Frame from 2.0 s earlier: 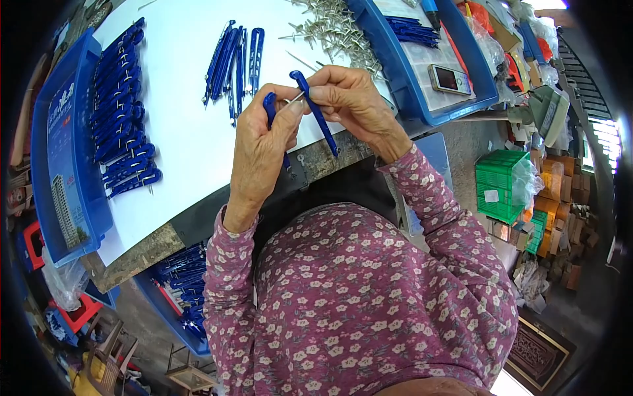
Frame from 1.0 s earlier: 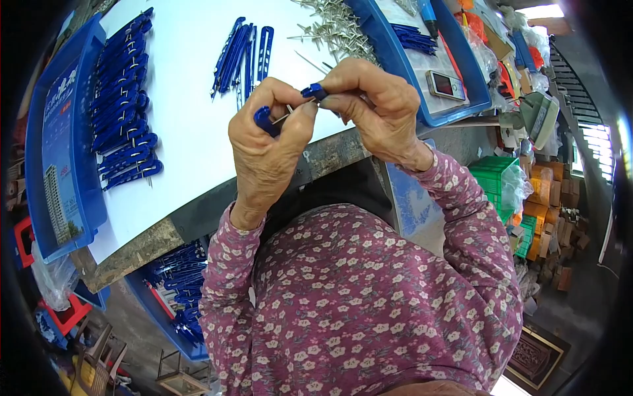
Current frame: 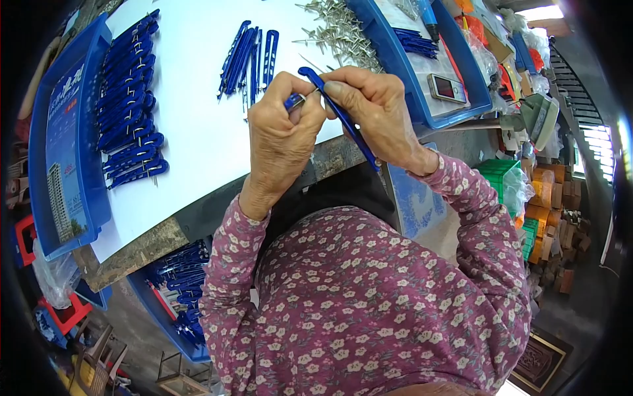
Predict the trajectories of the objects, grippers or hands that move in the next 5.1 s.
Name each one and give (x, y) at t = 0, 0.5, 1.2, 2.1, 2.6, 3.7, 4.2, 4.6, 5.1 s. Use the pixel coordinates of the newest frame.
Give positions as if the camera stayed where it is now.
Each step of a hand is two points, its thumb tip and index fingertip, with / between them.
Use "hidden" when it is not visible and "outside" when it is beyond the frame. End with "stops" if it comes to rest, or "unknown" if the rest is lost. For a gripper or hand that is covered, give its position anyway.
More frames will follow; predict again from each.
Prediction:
blue drawing compass with metal screw: (318, 103) (315, 111) (349, 113) (341, 88) (331, 92) (334, 101) (333, 104) (316, 109) (317, 115)
left hand: (321, 93)/(318, 98) (308, 95)/(313, 95) (347, 102)/(347, 109) (348, 90)/(347, 91) (323, 79)/(321, 86) (331, 90)/(325, 92) (328, 93)/(324, 95) (304, 94)/(301, 94) (303, 108)/(297, 112)
right hand: (328, 90)/(316, 88) (334, 101)/(316, 81) (367, 107)/(355, 90) (357, 65)/(346, 79) (366, 93)/(353, 128) (395, 96)/(347, 117) (363, 98)/(337, 117) (327, 116)/(336, 128) (333, 129)/(342, 131)

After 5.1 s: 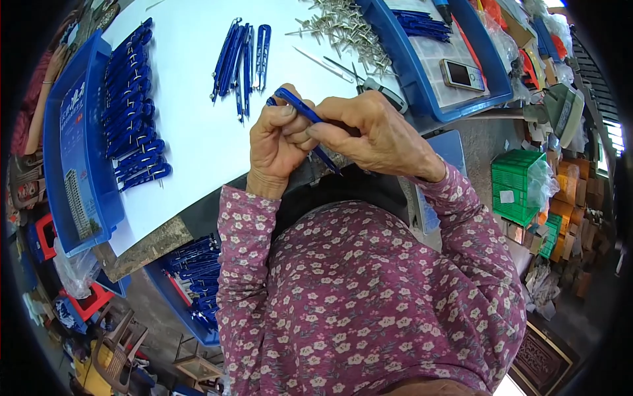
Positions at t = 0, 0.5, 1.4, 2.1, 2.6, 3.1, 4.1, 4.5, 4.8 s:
blue drawing compass with metal screw: (302, 115) (301, 114) (319, 119) (312, 116) (316, 119) (291, 108) (304, 119) (304, 112) (326, 119)
left hand: (288, 108)/(283, 113) (285, 105)/(283, 105) (321, 115)/(323, 85) (308, 94)/(311, 97) (309, 123)/(319, 117) (266, 103)/(278, 94) (282, 105)/(288, 92) (284, 104)/(296, 94) (335, 118)/(332, 93)
right hand: (317, 130)/(330, 131) (314, 129)/(319, 124) (335, 113)/(314, 105) (356, 99)/(333, 89) (359, 83)/(330, 108) (323, 104)/(318, 89) (311, 126)/(315, 118) (323, 112)/(329, 106) (336, 108)/(331, 120)

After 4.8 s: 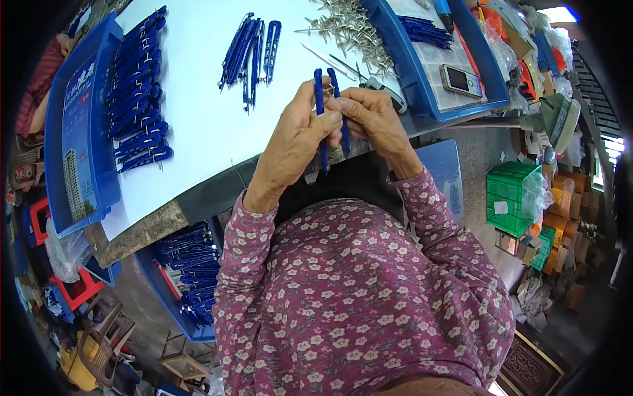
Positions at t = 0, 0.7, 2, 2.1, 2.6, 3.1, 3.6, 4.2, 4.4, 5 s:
blue drawing compass with metal screw: (329, 111) (326, 118) (327, 120) (327, 120) (332, 117) (347, 127) (349, 114) (318, 122) (302, 129) (273, 147)
left hand: (339, 108)/(336, 87) (323, 109)/(330, 88) (335, 121)/(337, 115) (335, 123)/(337, 116) (331, 121)/(334, 106) (337, 134)/(341, 127) (340, 134)/(325, 101) (329, 166)/(326, 143) (309, 169)/(304, 151) (283, 177)/(274, 173)
right hand: (339, 101)/(333, 113) (341, 107)/(331, 117) (353, 130)/(349, 113) (351, 133)/(349, 115) (351, 123)/(353, 130) (359, 130)/(361, 133) (359, 113)/(362, 115) (329, 121)/(337, 125) (320, 131)/(319, 132) unknown

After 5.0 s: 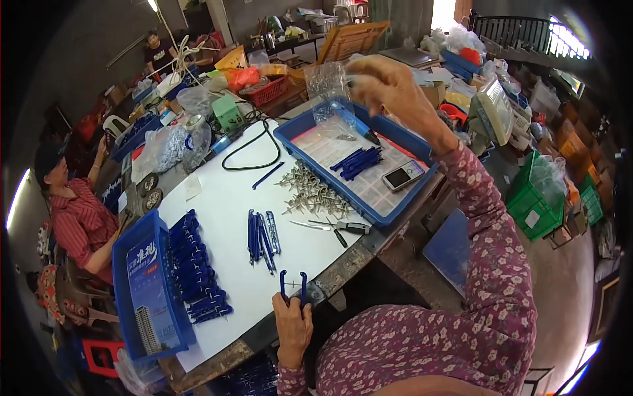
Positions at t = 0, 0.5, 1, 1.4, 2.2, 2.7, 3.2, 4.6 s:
blue drawing compass with metal screw: (293, 290) (297, 292) (309, 281) (314, 283) (316, 288) (310, 293) stops
right hand: (352, 92)/(339, 81) (291, 276)/(287, 269) (305, 263)/(307, 268) (313, 263)/(318, 270) (320, 270)/(317, 274) (311, 274)/(310, 277) (371, 47)/(374, 36) (386, 31)/(388, 14)

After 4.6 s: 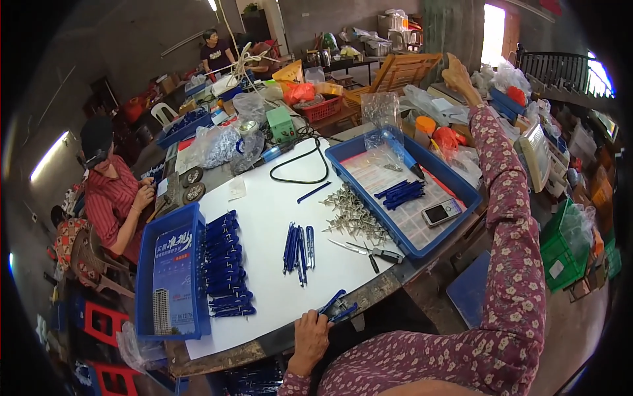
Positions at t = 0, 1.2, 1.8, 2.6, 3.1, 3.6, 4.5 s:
blue drawing compass with metal screw: (337, 308) (328, 313) (324, 311) (324, 312) (326, 315) (325, 315) (321, 315)
left hand: (332, 325)/(325, 324) (323, 330)/(317, 330) (319, 329)/(315, 325) (319, 328)/(313, 326) (307, 363)/(307, 349) (312, 331)/(314, 319) (316, 334)/(309, 331)
right hand: (444, 70)/(447, 52) (435, 63)/(437, 45) (402, 106)/(395, 84) (369, 273)/(356, 259) (268, 377)/(240, 380) unknown

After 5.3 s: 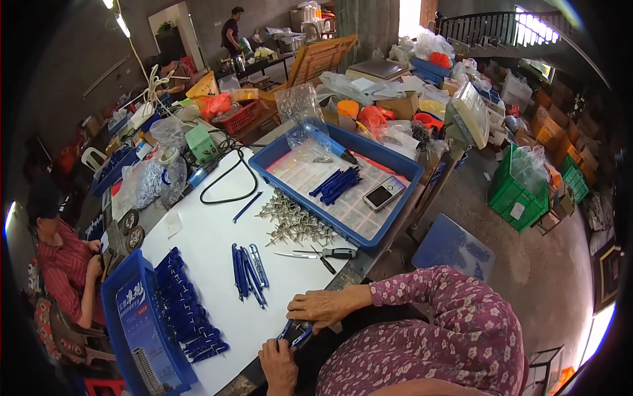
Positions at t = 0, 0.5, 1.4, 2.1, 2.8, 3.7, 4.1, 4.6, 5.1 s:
blue drawing compass with metal screw: (295, 334) (291, 337) (295, 334) (289, 341) (286, 346) (278, 352) (282, 353) (255, 382) (263, 368)
left hand: (293, 351)/(287, 348) (293, 353)/(285, 348) (283, 354)/(279, 347) (279, 359)/(275, 352) (273, 364)/(268, 358) (268, 370)/(263, 364) (272, 372)/(267, 366) outside/(245, 391) (254, 385)/(250, 379)
right hand: (316, 331)/(293, 318) (315, 336)/(297, 320) (320, 330)/(293, 313) (316, 336)/(287, 320) (312, 345)/(285, 328) (300, 350)/(280, 336) (304, 347)/(285, 336) (275, 373)/(263, 365) (285, 356)/(273, 354)

